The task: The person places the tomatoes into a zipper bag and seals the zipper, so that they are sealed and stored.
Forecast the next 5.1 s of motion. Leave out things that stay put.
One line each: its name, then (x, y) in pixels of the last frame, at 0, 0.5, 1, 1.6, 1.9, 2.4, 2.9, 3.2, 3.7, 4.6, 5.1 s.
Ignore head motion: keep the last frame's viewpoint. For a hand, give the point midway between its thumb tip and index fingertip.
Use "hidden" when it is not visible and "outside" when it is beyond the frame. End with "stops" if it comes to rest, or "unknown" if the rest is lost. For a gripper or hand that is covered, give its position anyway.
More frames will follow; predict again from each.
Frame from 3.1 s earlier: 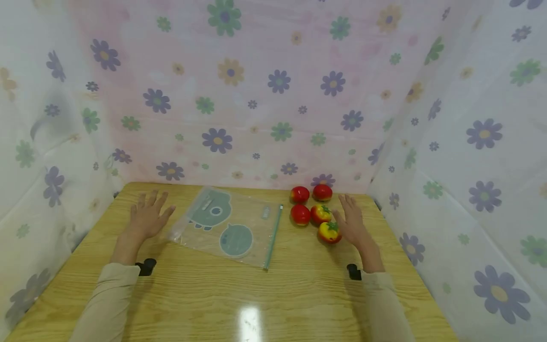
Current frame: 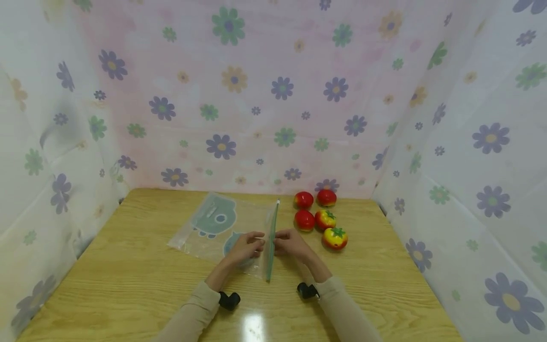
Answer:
left hand: (268, 239) (268, 234) (269, 232) (266, 232) (265, 230) (258, 224) (243, 219) (231, 215) (225, 216) (237, 217) (246, 217)
right hand: (276, 241) (275, 239) (269, 240) (269, 238) (267, 236) (270, 233) (275, 231) (279, 229) stops

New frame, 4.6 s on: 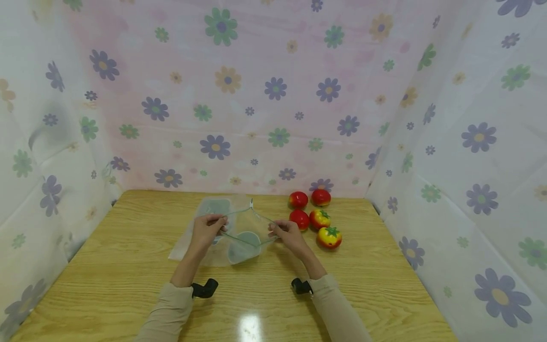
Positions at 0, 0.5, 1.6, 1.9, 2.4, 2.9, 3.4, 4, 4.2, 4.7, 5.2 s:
clear zipper bag with green print: (226, 234) (221, 238) (217, 240) stops
left hand: (231, 218) (241, 217) (245, 220) stops
right hand: (275, 227) (271, 226) (267, 233) (267, 232) (273, 227) (284, 222) (294, 223) (305, 223) (311, 221) (330, 221) (335, 232)

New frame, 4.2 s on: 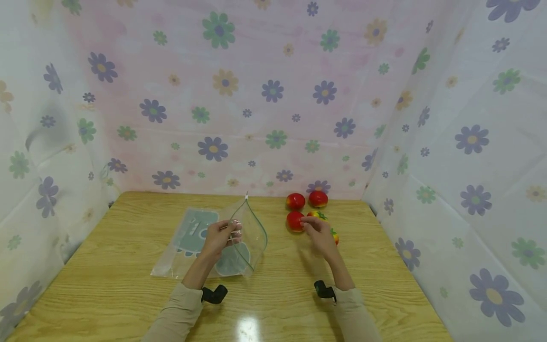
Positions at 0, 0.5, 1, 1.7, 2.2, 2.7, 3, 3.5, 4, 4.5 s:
yellow-red tomato with green stem: (332, 237) (332, 237) (325, 238) (325, 238) (325, 240) (324, 240) (324, 241) (323, 240) (314, 238) (301, 241)
right hand: (308, 222) (327, 222) (332, 233) (333, 235) (332, 237) (332, 238) (331, 238) (330, 239) (321, 235) (309, 239)

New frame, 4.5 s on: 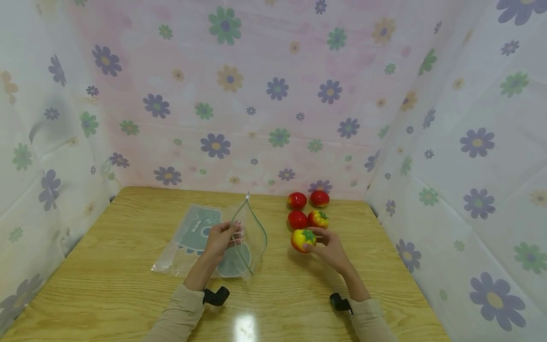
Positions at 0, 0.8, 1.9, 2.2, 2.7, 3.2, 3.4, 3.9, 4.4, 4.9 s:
yellow-red tomato with green stem: (303, 240) (283, 245) (269, 238) (264, 237) (258, 239) stops
right hand: (310, 238) (290, 242) (276, 236) (271, 234) stops

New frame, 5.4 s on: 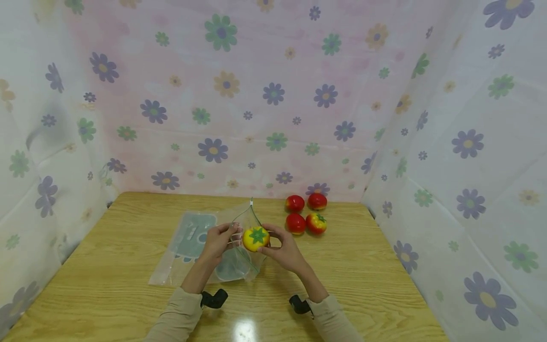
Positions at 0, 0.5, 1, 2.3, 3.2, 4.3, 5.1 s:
yellow-red tomato with green stem: (256, 238) (256, 240) (256, 240) (254, 241) (254, 241) (248, 248) (248, 248)
right hand: (265, 238) (265, 239) (264, 238) (261, 240) (260, 241) (261, 239) (287, 228)

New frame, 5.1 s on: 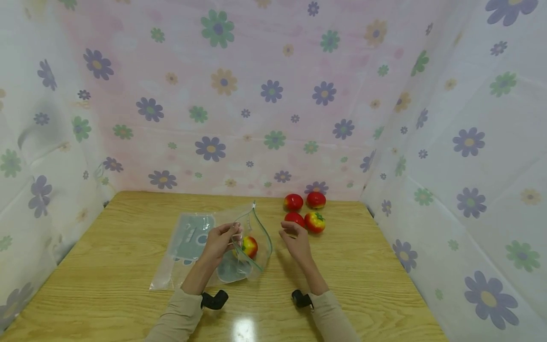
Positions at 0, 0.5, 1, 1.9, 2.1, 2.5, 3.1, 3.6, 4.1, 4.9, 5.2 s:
yellow-red tomato with green stem: (315, 223) (315, 223) (316, 223) (315, 223) (313, 222) (313, 223) (313, 228) (313, 235) (303, 230) (274, 246) (266, 250)
right hand: (286, 228) (308, 222) (324, 220) (323, 219) (319, 220) (319, 222) (318, 228) (318, 234) (307, 229) (278, 245) (271, 250)

